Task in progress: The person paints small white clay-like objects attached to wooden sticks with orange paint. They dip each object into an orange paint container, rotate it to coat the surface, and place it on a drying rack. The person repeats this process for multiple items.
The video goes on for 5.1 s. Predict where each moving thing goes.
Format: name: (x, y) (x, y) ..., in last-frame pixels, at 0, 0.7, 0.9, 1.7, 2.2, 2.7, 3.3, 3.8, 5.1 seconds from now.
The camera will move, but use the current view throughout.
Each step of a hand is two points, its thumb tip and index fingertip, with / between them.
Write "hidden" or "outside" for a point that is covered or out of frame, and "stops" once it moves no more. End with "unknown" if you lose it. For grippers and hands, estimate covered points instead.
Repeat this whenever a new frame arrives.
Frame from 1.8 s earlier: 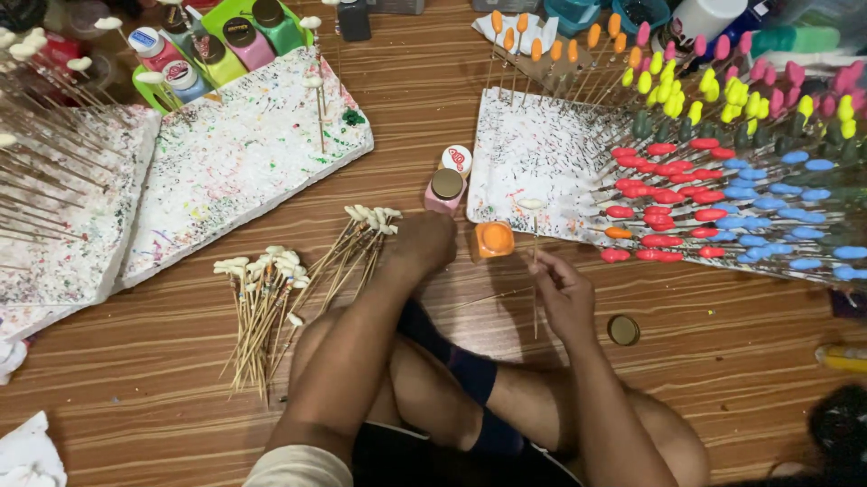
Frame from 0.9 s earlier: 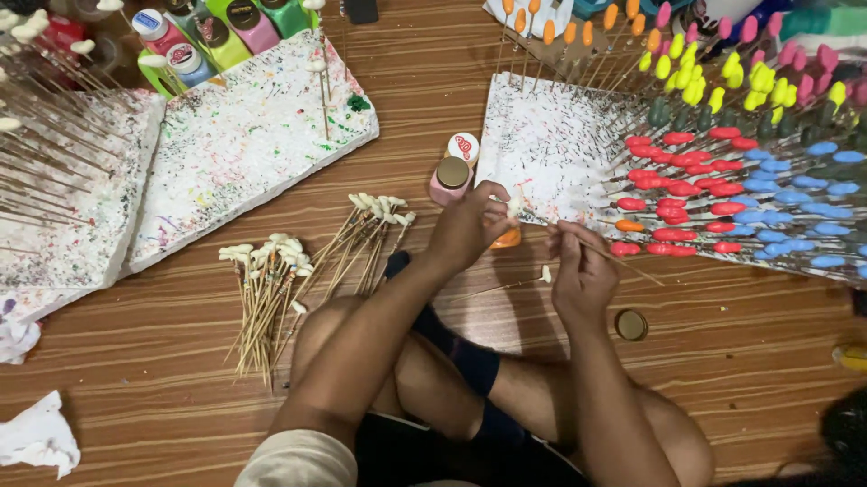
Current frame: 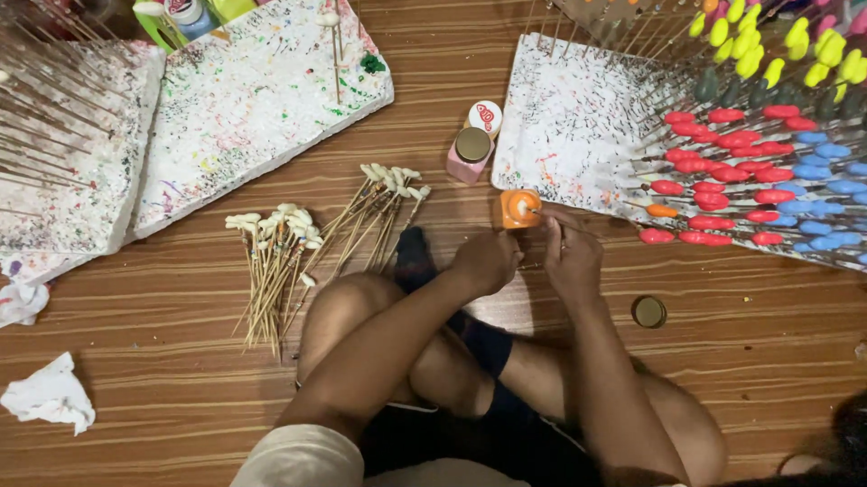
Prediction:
wooden stick with small clay piece (first): (569, 226) (571, 232) (571, 231) (565, 255) (552, 247) (560, 245) (562, 245) (552, 248) (549, 246)
left hand: (517, 256)/(512, 260) (518, 257)/(514, 260) (527, 248)/(528, 254) (540, 226)/(544, 221) (537, 232)/(539, 221) (509, 232)/(497, 215) (512, 232)/(512, 201) stops
right hand: (553, 218)/(542, 217) (552, 219)/(543, 228) (561, 224)/(546, 222) (574, 262)/(554, 263) (541, 247)/(538, 219) (559, 242)/(551, 218) (557, 244)/(552, 221) (550, 247)/(544, 230) (544, 247)/(539, 224)

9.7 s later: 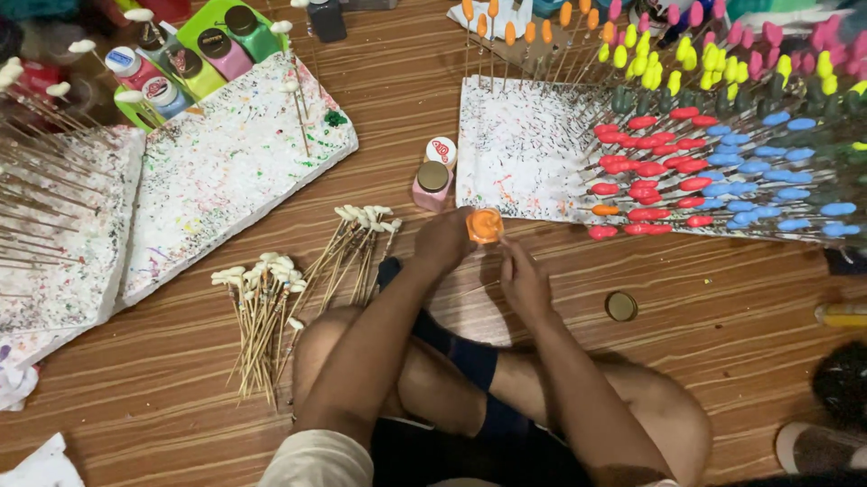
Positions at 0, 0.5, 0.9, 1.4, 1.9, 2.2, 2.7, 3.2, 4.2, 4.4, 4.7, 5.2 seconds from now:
wooden stick with small clay piece (first): (512, 256) (518, 251) (512, 253) (512, 250) (512, 236) (519, 231) (527, 228) (520, 225) (533, 252) stops
left hand: (472, 246)/(474, 220) (473, 247)/(474, 218) (472, 246)/(471, 218) (472, 246)/(472, 222) (494, 249)/(496, 242) (513, 254)/(518, 221) (519, 244)/(525, 222) (517, 237)/(519, 224) (523, 248)/(529, 236) stops
right hand: (508, 259)/(498, 238) (515, 251)/(508, 234) (509, 258)/(499, 238) (510, 252)/(505, 235) (512, 248)/(511, 223) (521, 242)/(518, 225) (529, 244)/(530, 226) (522, 244)/(527, 223) (526, 248)/(521, 240) stops

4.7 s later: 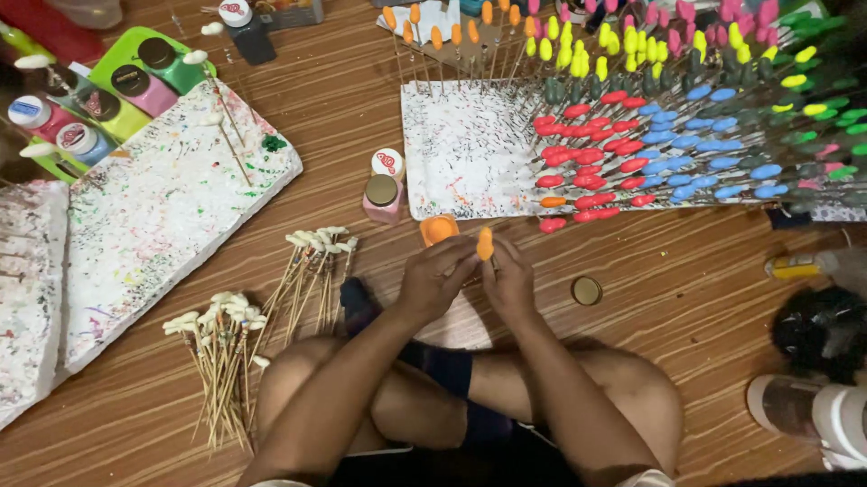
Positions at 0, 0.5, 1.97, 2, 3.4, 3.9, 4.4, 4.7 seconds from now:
wooden stick with small clay piece (first): (488, 257) (492, 260) (497, 261) (497, 261) (455, 217) (494, 87) (497, 72) (496, 73)
left hand: (479, 258)/(483, 247) (477, 256)/(484, 246) (479, 257)/(486, 250) (479, 257)/(486, 250) (450, 222)/(454, 209) (486, 104)/(492, 96) (494, 85)/(496, 77) (490, 86)/(493, 78)
right hand: (486, 256)/(480, 242) (491, 256)/(479, 246) (492, 260)/(485, 245) (492, 260)/(485, 244) (490, 219)/(486, 206) (483, 216)/(483, 202) stops

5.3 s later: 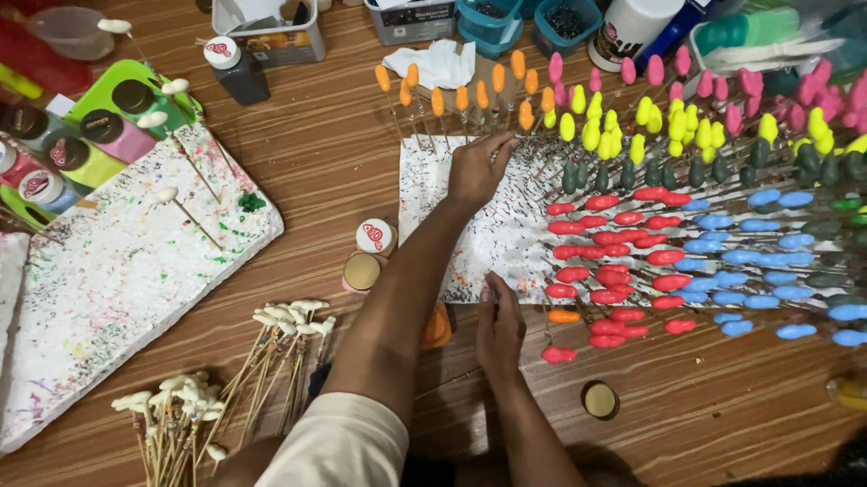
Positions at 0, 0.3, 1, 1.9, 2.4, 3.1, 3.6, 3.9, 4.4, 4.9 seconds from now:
wooden stick with small clay piece (second): (447, 381) (447, 381) (447, 381) (447, 381) (447, 381) (464, 353) (471, 361) (464, 397) (447, 397) (413, 370)
left hand: (511, 145)/(514, 138) (510, 146)/(513, 137) (440, 256)/(443, 235) (354, 303)/(354, 281) (319, 294)/(322, 288) (332, 296)/(334, 286) (336, 298)/(341, 288) (378, 327)/(380, 304) (459, 402)/(454, 347) (426, 358)/(424, 317)
right hand: (486, 293)/(490, 274) (487, 293)/(491, 274) (484, 292)/(494, 274) (522, 319)/(518, 304) (516, 318)/(514, 307) (505, 330)/(512, 323) (497, 328)/(513, 322) (472, 359)/(482, 346) (465, 359)/(497, 353) (456, 364)/(467, 355)

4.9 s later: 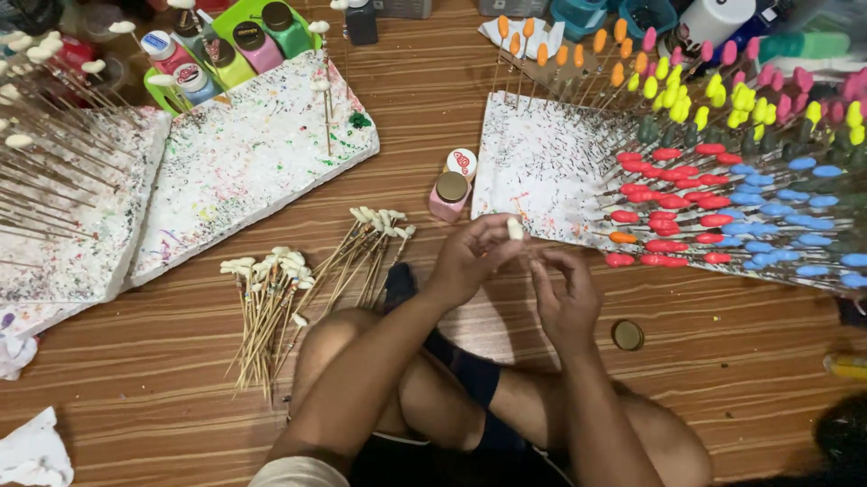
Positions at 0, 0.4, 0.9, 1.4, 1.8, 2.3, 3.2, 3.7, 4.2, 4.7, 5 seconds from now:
wooden stick with small clay piece (second): (519, 241) (490, 211) (477, 193) (513, 222) (583, 280) (558, 259) (542, 256) (542, 258) (563, 291) (530, 282) (521, 277)
left hand: (516, 248)/(515, 218) (447, 182)/(452, 172) (406, 166)/(413, 153) (431, 178)/(439, 163) (497, 233)/(509, 230) (526, 306)/(509, 311) (518, 308)/(501, 308) (513, 293)/(509, 295) (515, 256)/(519, 257) (516, 263)/(519, 259) (516, 265)/(518, 261)
right hand: (534, 262)/(547, 254) (557, 253)/(559, 240) (543, 260)/(543, 250) (564, 261)/(573, 232) (547, 263)/(540, 252) (533, 248)/(527, 242) (518, 251)/(512, 247) (521, 254)/(514, 250) (543, 274)/(532, 265) (526, 280)/(530, 257) (519, 279)/(511, 256)

